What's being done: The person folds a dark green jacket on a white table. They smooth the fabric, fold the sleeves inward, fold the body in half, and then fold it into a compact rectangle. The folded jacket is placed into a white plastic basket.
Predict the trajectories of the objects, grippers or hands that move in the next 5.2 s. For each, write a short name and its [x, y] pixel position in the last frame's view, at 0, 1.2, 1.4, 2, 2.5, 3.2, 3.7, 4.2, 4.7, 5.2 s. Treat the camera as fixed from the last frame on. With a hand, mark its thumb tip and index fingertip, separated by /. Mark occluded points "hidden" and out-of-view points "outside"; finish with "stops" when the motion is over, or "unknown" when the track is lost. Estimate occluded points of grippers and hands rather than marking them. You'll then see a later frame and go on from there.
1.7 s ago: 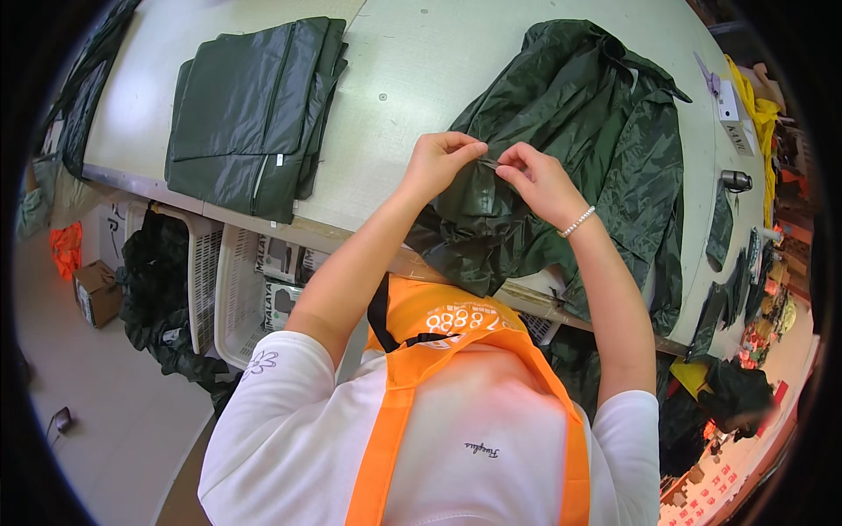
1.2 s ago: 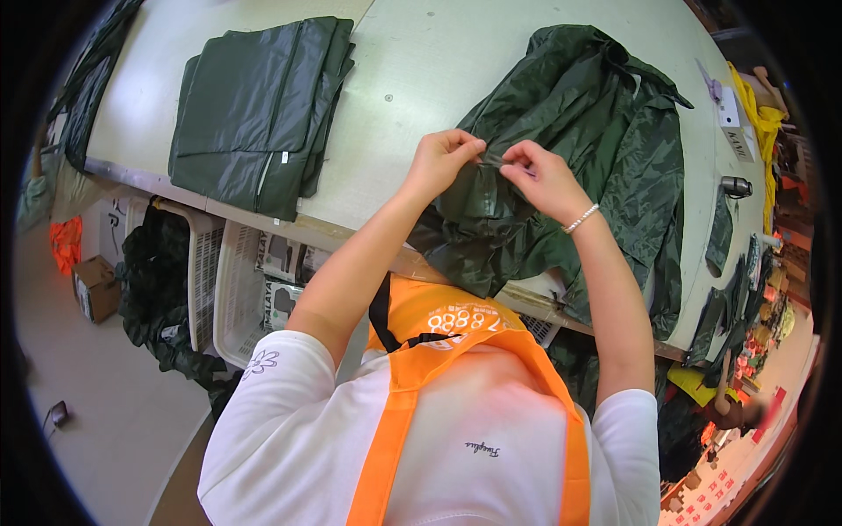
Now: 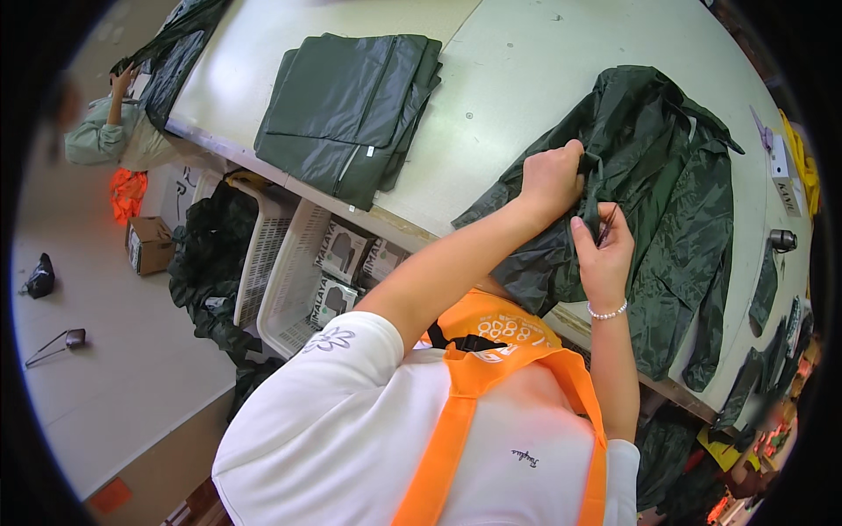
dark green jacket: [631, 204] [667, 221] [671, 224] [674, 227] [674, 239] [624, 237] [627, 251] [662, 238] [678, 270] [648, 258]
small thread snips: [606, 229] [626, 294] [637, 279] [615, 267] [598, 258] [725, 340] [737, 319] [730, 344] stops
left hand: [575, 173]/[572, 162] [586, 235]/[588, 232] [584, 247]/[588, 246] [585, 249]/[588, 248] [575, 251]/[579, 252] [515, 298]/[508, 301] [549, 308]/[539, 295] [588, 255]/[589, 262] [627, 275]/[628, 285] [631, 312]/[625, 318]
right hand: [574, 219]/[586, 219] [608, 281]/[623, 277] [613, 261]/[618, 251] [624, 263]/[621, 258] [600, 264]/[604, 262] [721, 338]/[723, 340] [736, 315]/[740, 310] [638, 318]/[637, 311] [693, 347]/[692, 345] [643, 345]/[647, 342]

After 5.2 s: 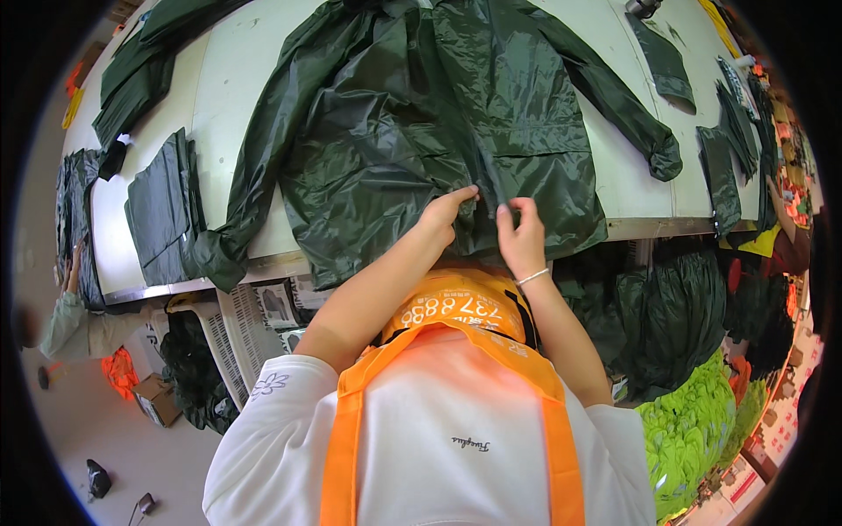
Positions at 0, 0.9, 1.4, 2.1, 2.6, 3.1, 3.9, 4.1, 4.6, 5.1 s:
dark green jacket: [441, 125] [444, 126] [451, 133] [450, 139] [439, 128] [439, 148] [441, 119] [434, 105] [421, 61] [417, 48]
left hand: [476, 186]/[478, 195] [487, 184]/[487, 193] [482, 199]/[480, 205] [482, 204]/[476, 208] [477, 227]/[457, 232] [487, 278]/[463, 280] [385, 54]/[369, 43] [379, 45]/[353, 45] [351, 24]/[329, 21] outside
right hand: [504, 207]/[513, 201] [489, 194]/[495, 198] [495, 220]/[492, 221] [490, 218]/[486, 218] [478, 220]/[479, 223] [468, 125]/[463, 121] [464, 2]/[464, 0] outside outside outside

